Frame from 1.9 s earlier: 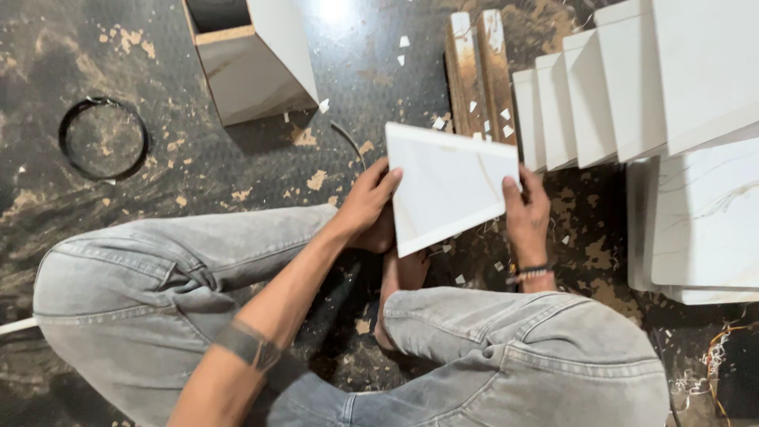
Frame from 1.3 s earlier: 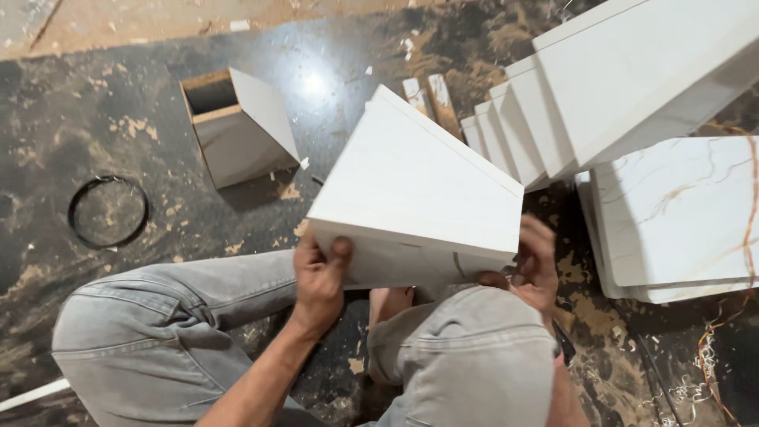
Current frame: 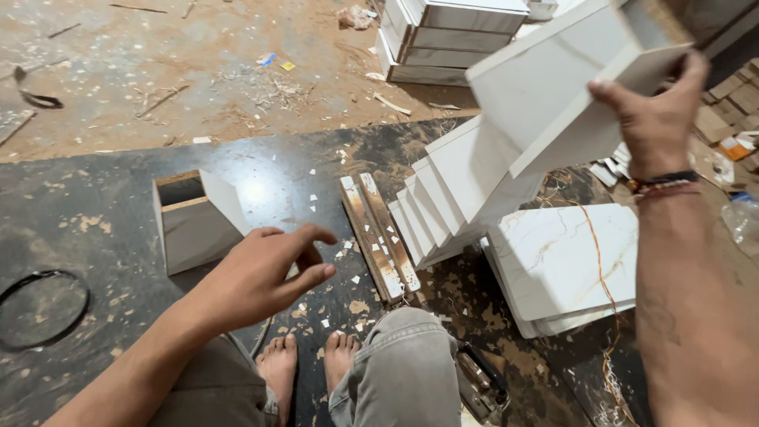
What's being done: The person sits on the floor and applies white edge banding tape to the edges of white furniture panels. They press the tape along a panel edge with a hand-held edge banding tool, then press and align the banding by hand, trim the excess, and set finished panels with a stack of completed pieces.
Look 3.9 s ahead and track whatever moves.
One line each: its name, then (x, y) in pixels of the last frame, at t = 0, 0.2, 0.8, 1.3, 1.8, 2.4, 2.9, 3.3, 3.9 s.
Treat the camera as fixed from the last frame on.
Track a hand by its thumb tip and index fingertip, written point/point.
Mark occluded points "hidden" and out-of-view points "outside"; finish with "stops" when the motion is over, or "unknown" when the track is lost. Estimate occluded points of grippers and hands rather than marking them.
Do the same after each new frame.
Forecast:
white marble-patterned tapered box: (575, 85) (538, 115) (621, 90) (544, 269) (465, 246) (432, 178) (405, 168) (574, 91) (521, 132)
left hand: (331, 269)/(333, 241) (325, 275)/(333, 242) (333, 291)/(341, 260) (347, 239)/(393, 234) (316, 227)/(343, 188) (312, 234)/(329, 211) (359, 273)/(351, 266) (346, 249)/(351, 192) (340, 260)/(352, 220)
right hand: (593, 94)/(679, 50) (555, 111)/(618, 79) (675, 165)/(734, 121) (727, 344)/(744, 292) (627, 349)/(626, 312) (542, 299)/(527, 235) (527, 258)/(462, 219) (573, 164)/(689, 117) (542, 128)/(622, 101)

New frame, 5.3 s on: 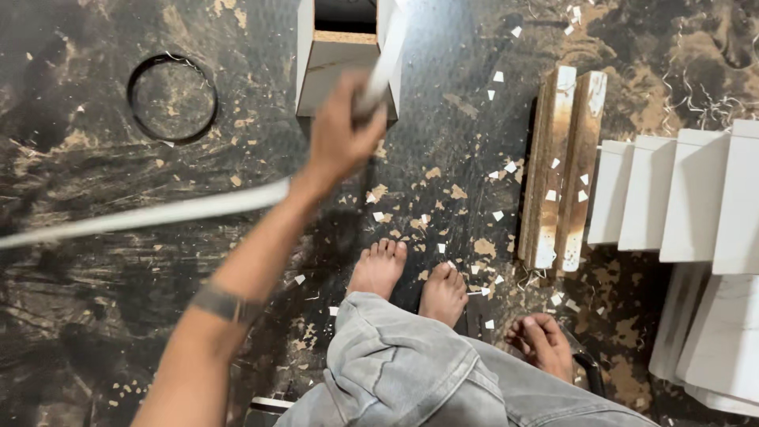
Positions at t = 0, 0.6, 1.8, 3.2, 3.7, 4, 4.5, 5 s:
white tapered box with raw edges: (344, 57) (427, 180) (516, 207) (493, 225) stops
white edge banding tape strip: (202, 208) (234, 193) (268, 273) (319, 196) (171, 215) (369, 131) (325, 137) (348, 136)
left hand: (379, 118)/(368, 92) (400, 193)/(420, 187) (390, 251)/(394, 240) (494, 197)/(494, 189) (344, 183)/(341, 174) (270, 109)/(260, 98) (495, 214)/(507, 191) (496, 228)/(504, 214)
right hand: (530, 319)/(525, 320) (489, 296)/(493, 284) (596, 213)/(568, 219) (553, 243)/(568, 217) unknown

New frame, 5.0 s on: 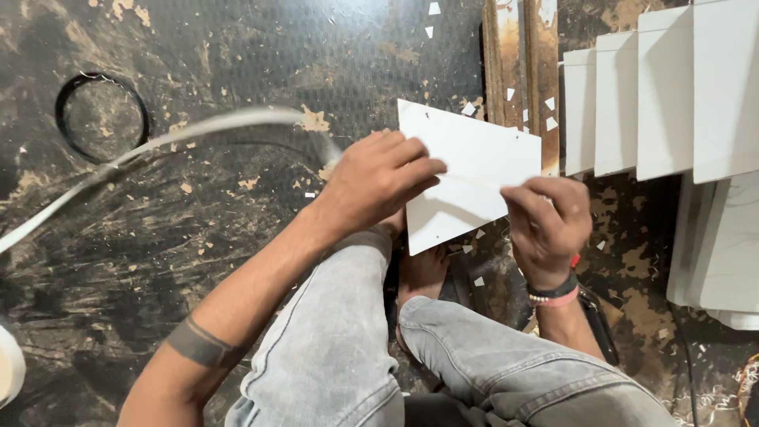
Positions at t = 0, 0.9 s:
white edge banding tape strip: (237, 119) (222, 233)

